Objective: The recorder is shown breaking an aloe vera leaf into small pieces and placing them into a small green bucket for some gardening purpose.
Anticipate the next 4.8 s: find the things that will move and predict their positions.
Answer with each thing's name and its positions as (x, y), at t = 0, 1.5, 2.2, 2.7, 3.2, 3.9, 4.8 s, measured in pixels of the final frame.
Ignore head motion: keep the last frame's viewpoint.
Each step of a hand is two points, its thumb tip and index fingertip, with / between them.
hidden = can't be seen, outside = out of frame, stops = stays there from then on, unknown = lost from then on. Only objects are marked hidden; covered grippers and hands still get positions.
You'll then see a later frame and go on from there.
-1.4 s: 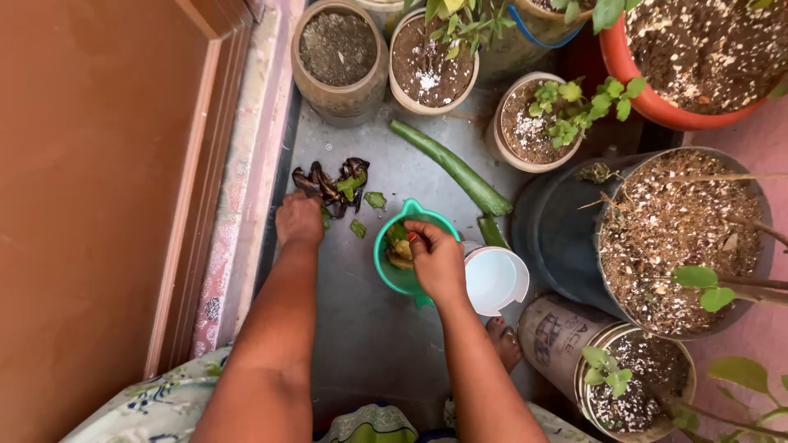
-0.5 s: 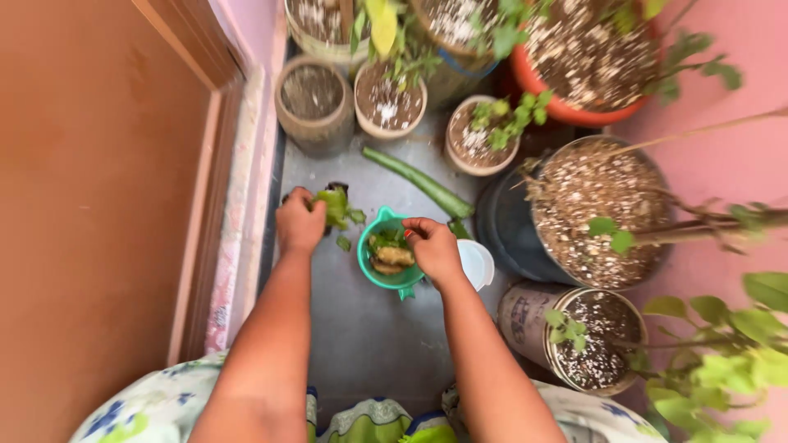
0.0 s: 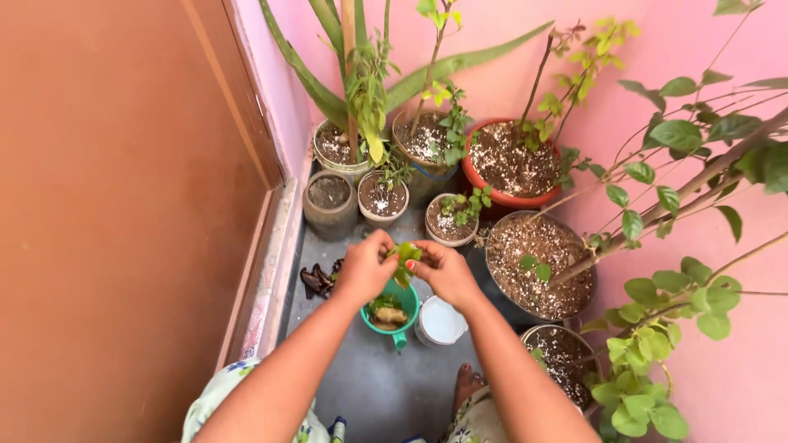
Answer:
bunch of green aloe leaf strips: (404, 260) (402, 248) (389, 240) (398, 250) stops
left hand: (395, 256)/(389, 245) (408, 254)/(407, 248) (393, 238)/(393, 234) (395, 249)/(400, 243) (399, 260)/(399, 247) (401, 256)/(399, 253) (405, 256)/(406, 245)
right hand: (408, 266)/(407, 248) (412, 246)/(413, 242) (426, 224)/(426, 219) (405, 257)/(415, 249) (406, 259)/(404, 247) (412, 258)/(417, 253) (412, 254)/(415, 247)

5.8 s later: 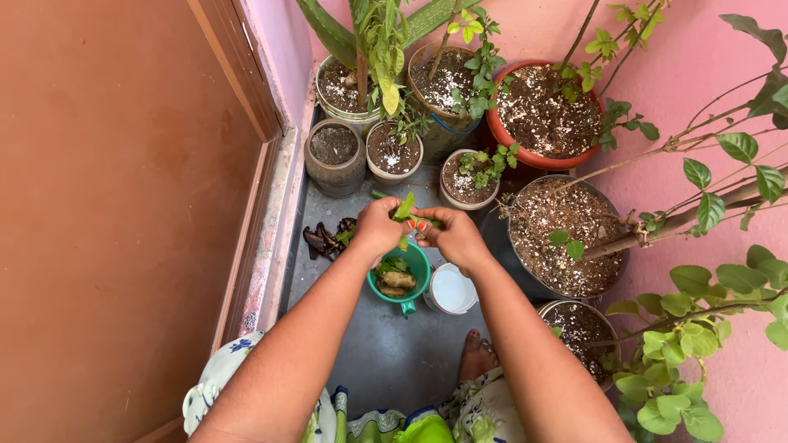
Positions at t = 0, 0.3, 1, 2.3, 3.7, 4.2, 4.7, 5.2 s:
bunch of green aloe leaf strips: (408, 215) (411, 218) (405, 210) (403, 214) (405, 247) (405, 225) (419, 218) (432, 211)
left hand: (415, 225)/(413, 209) (413, 229)/(411, 214) (415, 215)/(415, 213) (412, 223)/(402, 208) (413, 220)/(417, 221) (406, 215)/(408, 217) (407, 206)/(404, 205) (439, 216)/(436, 212)
right hand: (419, 227)/(414, 215) (417, 239)/(417, 227) (422, 227)/(428, 226) (417, 225)/(416, 222) (406, 250)/(401, 246) (415, 227)/(419, 225) (430, 221)/(428, 222) (447, 212)/(446, 206)

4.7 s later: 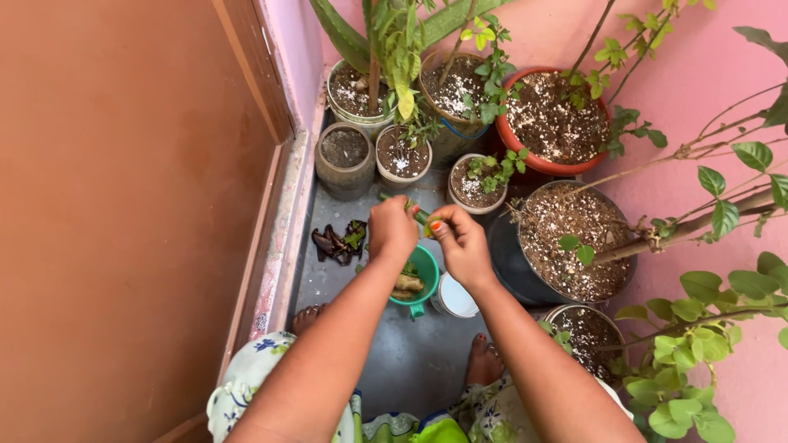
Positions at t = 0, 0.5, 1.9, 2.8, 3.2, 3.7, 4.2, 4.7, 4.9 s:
bunch of green aloe leaf strips: (422, 220) (435, 214) (448, 227) (424, 236) (414, 232) (423, 227) (413, 234) (411, 239) (416, 249)
left hand: (410, 208)/(407, 208) (442, 218)/(439, 214) (442, 241)/(444, 231) (421, 226)/(419, 225) (404, 215)/(403, 220) (422, 227)/(425, 231) (417, 235)/(423, 234) (404, 245)/(406, 232) (404, 248)/(410, 238)
right hand: (433, 223)/(431, 224) (450, 215)/(448, 209) (451, 221)/(442, 223) (432, 239)/(431, 233) (434, 235)/(429, 227) (434, 230)/(432, 224) (428, 229)/(428, 223) (435, 248)/(425, 240) (428, 252)/(423, 245)

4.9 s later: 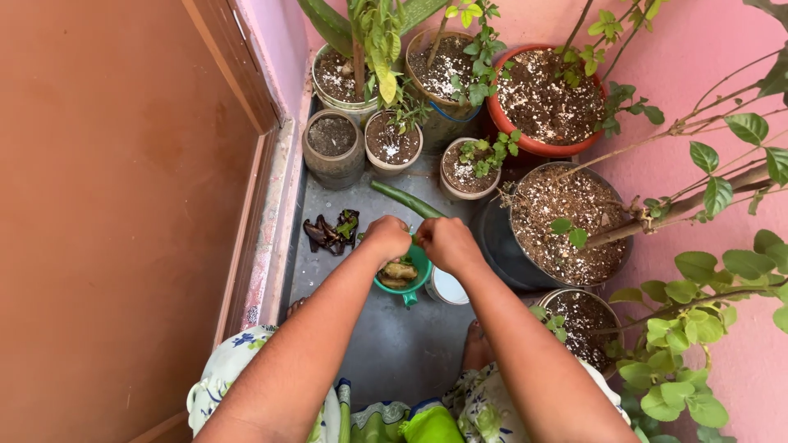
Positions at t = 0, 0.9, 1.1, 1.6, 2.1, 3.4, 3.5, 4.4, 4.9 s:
bunch of green aloe leaf strips: (414, 239) (404, 239) (408, 236) (416, 226) (410, 214) (412, 234) (409, 238) hidden hidden
left hand: (401, 239)/(407, 228) (405, 217)/(416, 220) (407, 222)/(417, 222) (417, 225)/(417, 224) (411, 212)/(414, 211) (408, 226)/(409, 223) (407, 227)/(409, 224) (362, 235)/(365, 231) (370, 256)/(371, 255)
right hand: (425, 242)/(420, 235) (410, 240)/(411, 234) (410, 230)/(410, 225) (427, 228)/(422, 219) (418, 212)/(414, 205) (426, 243)/(422, 236) (427, 246)/(420, 239) (417, 245)/(409, 225) (428, 267)/(420, 254)

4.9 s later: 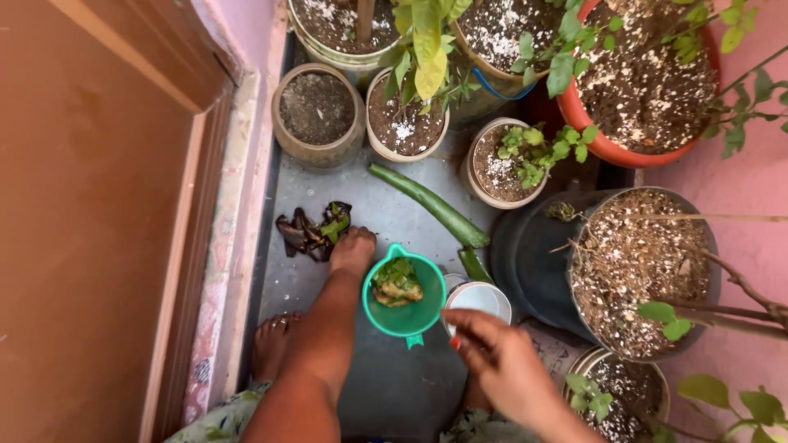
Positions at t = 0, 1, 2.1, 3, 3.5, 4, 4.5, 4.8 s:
small green aloe piece: (381, 239) (418, 264) (425, 289) hidden hidden hidden hidden hidden
left hand: (363, 243)/(365, 240) (422, 289)/(429, 271) (424, 301)/(427, 297) (406, 295)/(414, 279) (352, 241)/(352, 233) (333, 238)/(342, 226) (333, 245)/(337, 229) (331, 242)/(336, 233)
right hand: (456, 343)/(446, 316) (417, 317)/(426, 273) (449, 322)/(449, 322) (464, 300)/(446, 274) (474, 321)/(464, 292) (472, 387)/(459, 350) (476, 391)/(466, 354) (480, 388)/(470, 352)

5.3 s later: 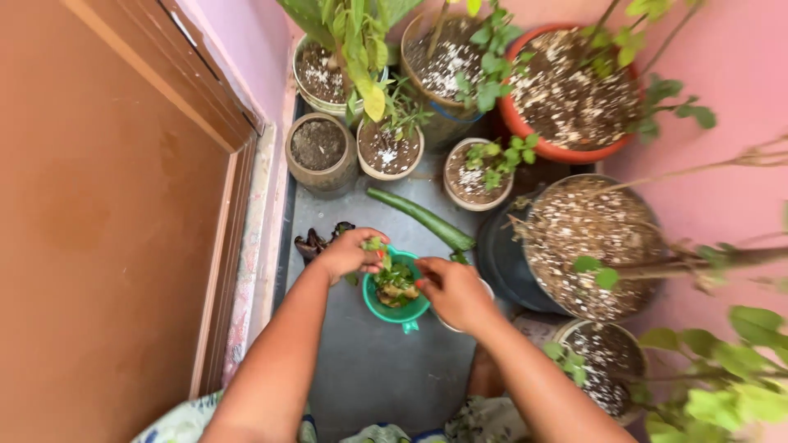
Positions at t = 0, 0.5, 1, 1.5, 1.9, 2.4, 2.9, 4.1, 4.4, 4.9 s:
small green aloe scrap: (352, 279) hidden hidden hidden hidden (352, 239) (396, 238) (424, 274) (419, 284) (426, 272)
left hand: (380, 254)/(385, 240) (399, 276)/(405, 267) (354, 278)/(353, 271) (361, 285)/(358, 277) (346, 233)/(345, 231) (344, 234)/(340, 226) (387, 236)/(395, 226) (405, 265)/(418, 256) (423, 287)/(421, 279) (423, 265)/(429, 261)
right hand: (419, 283)/(418, 262) (443, 281)/(436, 258) (455, 315)/(446, 283) (463, 327)/(455, 295) (461, 336)/(452, 303) (462, 336)/(453, 301) (436, 272)/(428, 253) (428, 275)/(426, 260) (425, 274)/(429, 270) (431, 274)/(432, 261)

